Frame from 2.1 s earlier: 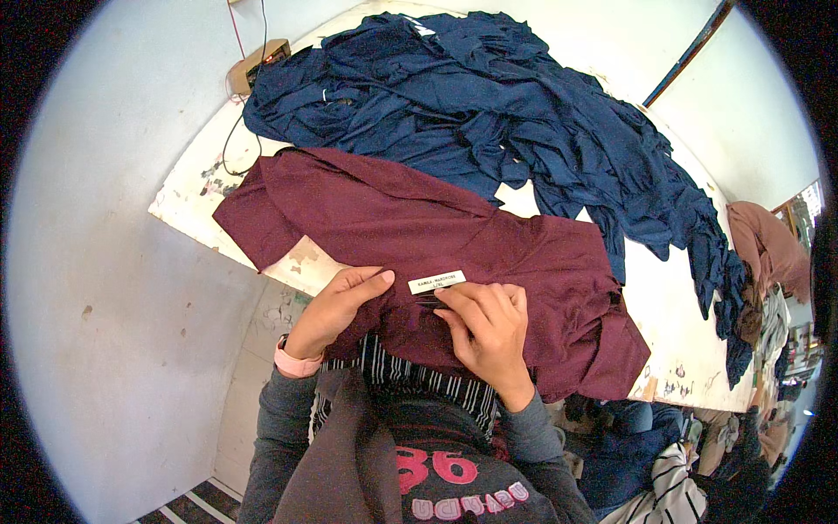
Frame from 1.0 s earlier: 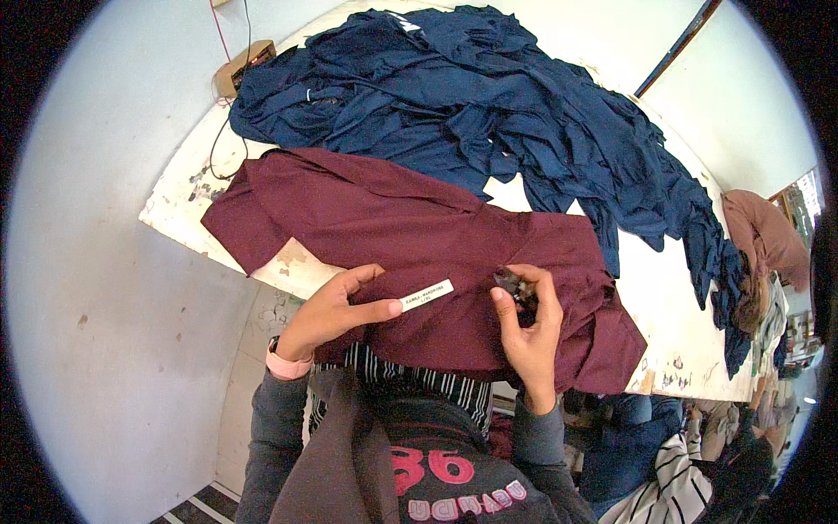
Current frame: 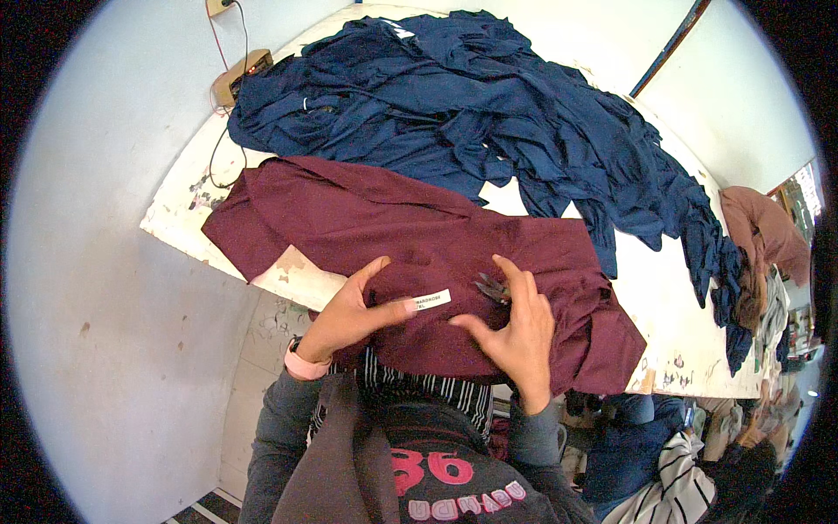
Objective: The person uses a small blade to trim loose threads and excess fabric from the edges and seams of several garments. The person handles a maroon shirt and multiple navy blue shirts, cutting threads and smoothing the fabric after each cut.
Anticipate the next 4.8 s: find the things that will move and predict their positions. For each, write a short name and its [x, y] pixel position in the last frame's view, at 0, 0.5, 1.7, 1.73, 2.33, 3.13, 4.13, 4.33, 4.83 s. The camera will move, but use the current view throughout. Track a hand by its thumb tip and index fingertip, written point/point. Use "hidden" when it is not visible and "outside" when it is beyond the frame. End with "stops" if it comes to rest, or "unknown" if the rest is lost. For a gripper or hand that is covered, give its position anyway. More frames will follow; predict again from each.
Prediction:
maroon shirt: [432, 258] [468, 278] [479, 264] [477, 263] [474, 253] [474, 250] [460, 275] [459, 275] [452, 281]
black thread snips: [495, 290] [697, 332] [465, 309] [464, 309] [463, 305] [444, 286] [471, 330] [463, 335] [413, 370]
left hand: [413, 303]/[396, 258] [282, 278]/[262, 244] [377, 285]/[373, 227] [387, 298]/[387, 239] [421, 310]/[401, 276] [406, 311]/[424, 261] [402, 354]/[386, 347] [380, 361]/[379, 357] [359, 375]/[356, 385]
right hand: [471, 302]/[490, 283] [695, 300]/[723, 284] [422, 306]/[426, 296] [420, 307]/[424, 297] [417, 301]/[420, 290] [415, 290]/[441, 286] [437, 334]/[450, 312] [437, 346]/[450, 322] [412, 378]/[415, 358]

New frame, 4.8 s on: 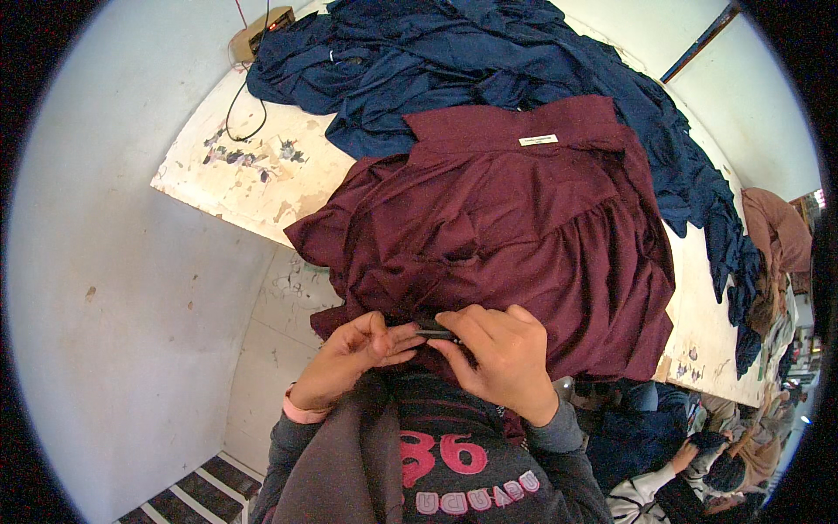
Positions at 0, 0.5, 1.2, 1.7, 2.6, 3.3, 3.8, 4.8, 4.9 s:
maroon shirt: [487, 242] [498, 237] [497, 235] [502, 228] [508, 217] [493, 230] [492, 234] [498, 232] [499, 232]
black thread snips: [441, 334] [447, 327] [455, 355] [494, 250] [534, 238] [509, 248] [507, 255] [486, 270] [486, 270]
left hand: [382, 337]/[378, 348] [274, 294]/[269, 268] [409, 261]/[398, 235] [391, 266]/[382, 236] [496, 278]/[469, 265] [286, 276]/[278, 273] [341, 263]/[335, 238] [382, 246]/[376, 247] [385, 246]/[379, 249]
right hand: [439, 343]/[445, 321] [449, 307]/[444, 293] [443, 339]/[460, 338] [477, 247]/[491, 243] [506, 233]/[506, 237] [487, 248]/[482, 248] [483, 258]/[484, 252] [472, 274]/[488, 258] [475, 274]/[491, 259]

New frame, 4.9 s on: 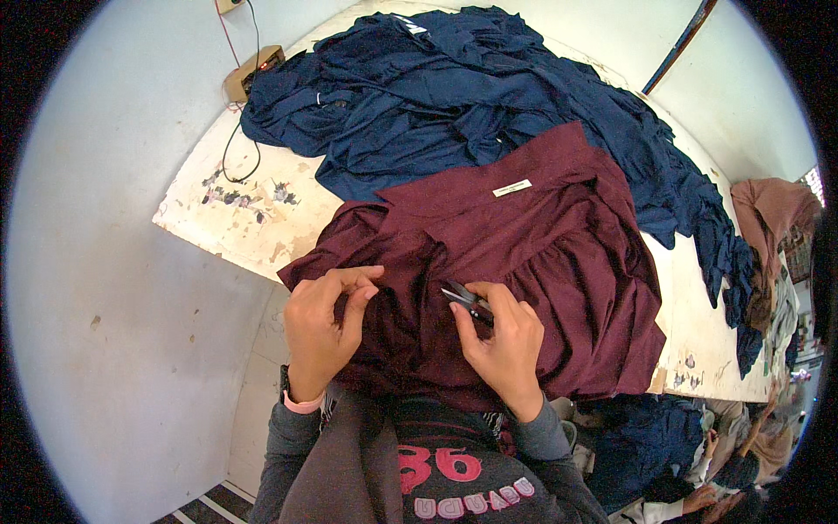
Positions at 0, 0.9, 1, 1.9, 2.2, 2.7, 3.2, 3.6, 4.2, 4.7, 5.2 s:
maroon shirt: [478, 265] [483, 269] [483, 269] [489, 274] [488, 276] [483, 275] [480, 272] [479, 273] [476, 278] [479, 281] [482, 288]
black thread snips: [467, 301] [460, 297] [489, 297] [512, 332] [493, 335] [530, 331] [472, 317] [470, 315] [611, 290] [577, 286] [523, 306]
left hand: [370, 284]/[365, 288] [357, 316]/[348, 309] [293, 295]/[278, 288] [429, 331]/[398, 274] [440, 335]/[403, 274] [433, 336]/[404, 269] [427, 334]/[405, 270] [429, 338]/[408, 274] [463, 409]/[480, 373] [393, 301]/[401, 285] [447, 304]/[455, 299]
right hand: [457, 306]/[471, 291] [464, 313]/[474, 296] [481, 307]/[497, 290] [473, 319]/[479, 310] [458, 316]/[461, 314] [481, 316]/[491, 308] [467, 331]/[472, 306] [468, 328]/[474, 306] [597, 264]/[585, 280] [550, 267]/[562, 265] [492, 302]/[500, 276]

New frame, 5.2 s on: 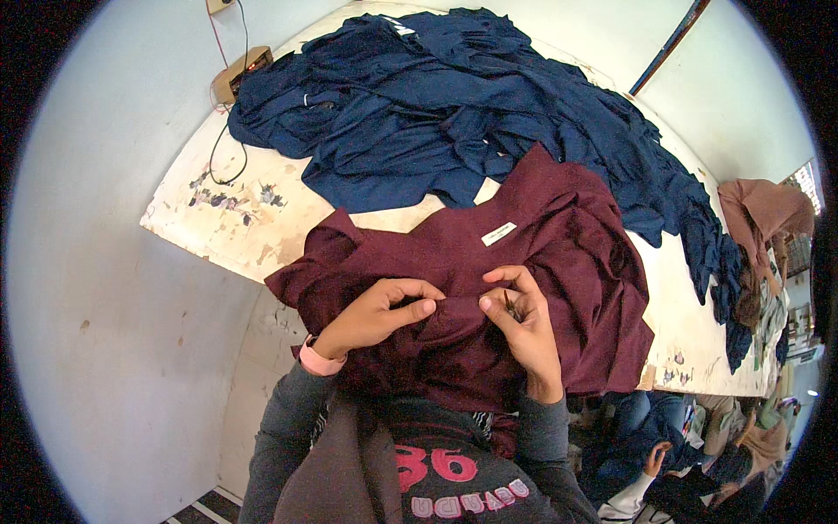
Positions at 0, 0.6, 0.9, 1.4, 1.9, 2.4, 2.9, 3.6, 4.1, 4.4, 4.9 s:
maroon shirt: [469, 288] [471, 286] [471, 285] [465, 293] [459, 292] [448, 311] [456, 297] [461, 293] stops
black thread snips: [511, 307] [489, 320] [474, 317] [498, 265] [471, 218] [436, 242] [428, 263] [435, 263] [436, 263] [428, 269] [430, 269]
left hand: [434, 305]/[442, 300] [437, 313]/[448, 307] [436, 314]/[447, 307] [375, 259]/[361, 259] [362, 262]/[351, 275] [361, 258]/[350, 247] [365, 267]/[355, 246] [370, 271]/[361, 250] [378, 273]/[366, 254] [380, 277]/[366, 256] [385, 281]/[371, 260]
right hand: [479, 302]/[487, 277] [470, 324]/[484, 316] [467, 321]/[479, 315] [459, 251]/[475, 253] [429, 206]/[419, 187] [418, 249]/[429, 215] [421, 276]/[421, 248] [427, 276]/[428, 250] [427, 278]/[428, 252] [424, 283]/[425, 257] [427, 280]/[428, 262]

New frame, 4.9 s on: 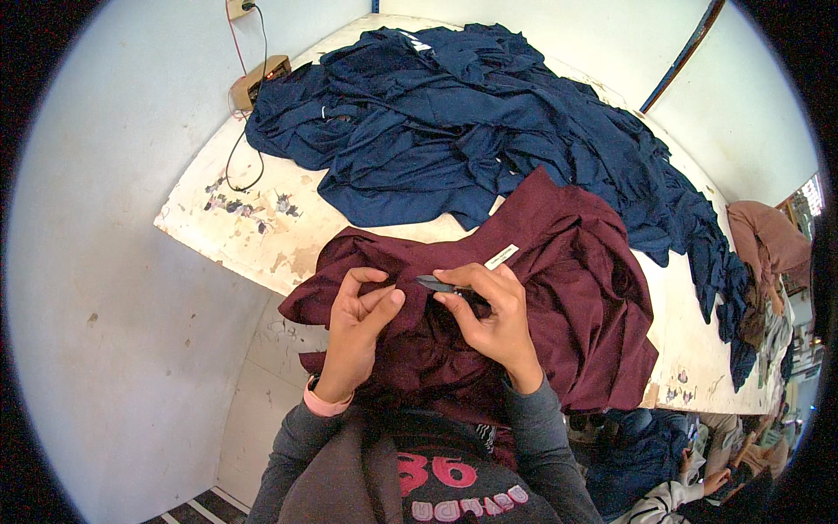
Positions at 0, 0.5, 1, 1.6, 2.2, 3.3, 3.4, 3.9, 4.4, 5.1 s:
maroon shirt: [474, 308] [472, 310] [472, 309] [483, 172] [466, 271] [458, 285] [457, 281] [460, 277] [462, 276] [453, 285]
black thread snips: [441, 284] [439, 293] [478, 261] outside [466, 342] [433, 356] [474, 336] [440, 330] [437, 371] [523, 348]
left hand: [397, 294]/[384, 273] [390, 293]/[381, 270] [402, 292]/[388, 265] outside [379, 335]/[393, 334] [421, 355]/[424, 319] [419, 355]/[426, 317] [420, 356]/[427, 307] [413, 346]/[412, 287] [251, 244]/[247, 220]
right hand: [439, 295]/[440, 277] [440, 305]/[442, 286] [443, 283]/[441, 215] outside [477, 319]/[473, 309] [440, 344]/[423, 325] [439, 334]/[433, 319] [434, 339]/[447, 327] [440, 368]/[432, 341] [531, 341]/[518, 322]

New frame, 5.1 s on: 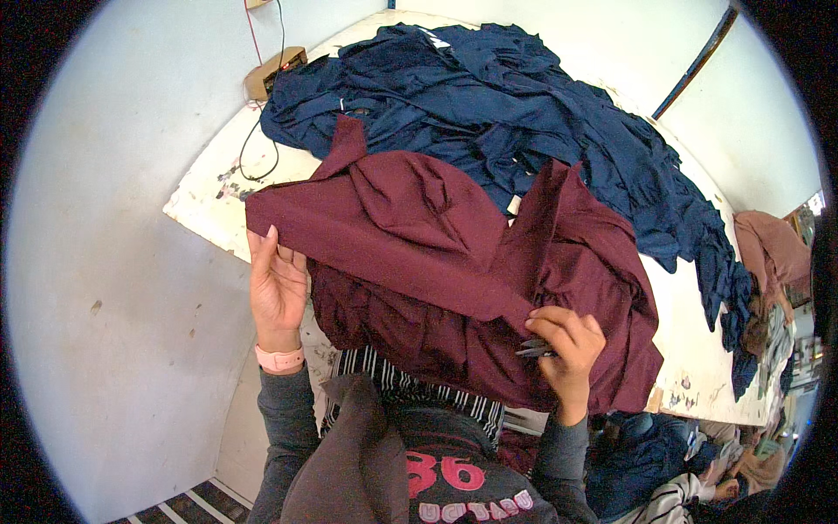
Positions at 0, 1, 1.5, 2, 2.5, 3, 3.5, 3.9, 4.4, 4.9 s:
maroon shirt: [471, 282] [507, 295] [501, 300] [484, 291] [480, 312] [474, 312] [468, 301] [459, 309] [451, 310] [445, 310]
black thread snips: [536, 347] [679, 246] [649, 259] [604, 249] [472, 262] [445, 249] [347, 340] [339, 352] [331, 366] [323, 379]
left hand: [266, 233]/[261, 209] [273, 275]/[269, 274] [217, 291]/[228, 298] [273, 282]/[261, 277] [280, 291]/[263, 292] [281, 301]/[260, 294] [308, 343]/[305, 329] [288, 366]/[288, 363] [285, 393]/[284, 393] [290, 393]/[291, 393]
right hand: [544, 340]/[533, 321] [674, 247]/[678, 244] [644, 261]/[652, 252] [597, 240]/[600, 234] [456, 260]/[478, 255] [428, 249]/[448, 240] [349, 324]/[329, 316] [348, 360]/[343, 357] [346, 366]/[335, 356] [319, 387]/[318, 369]

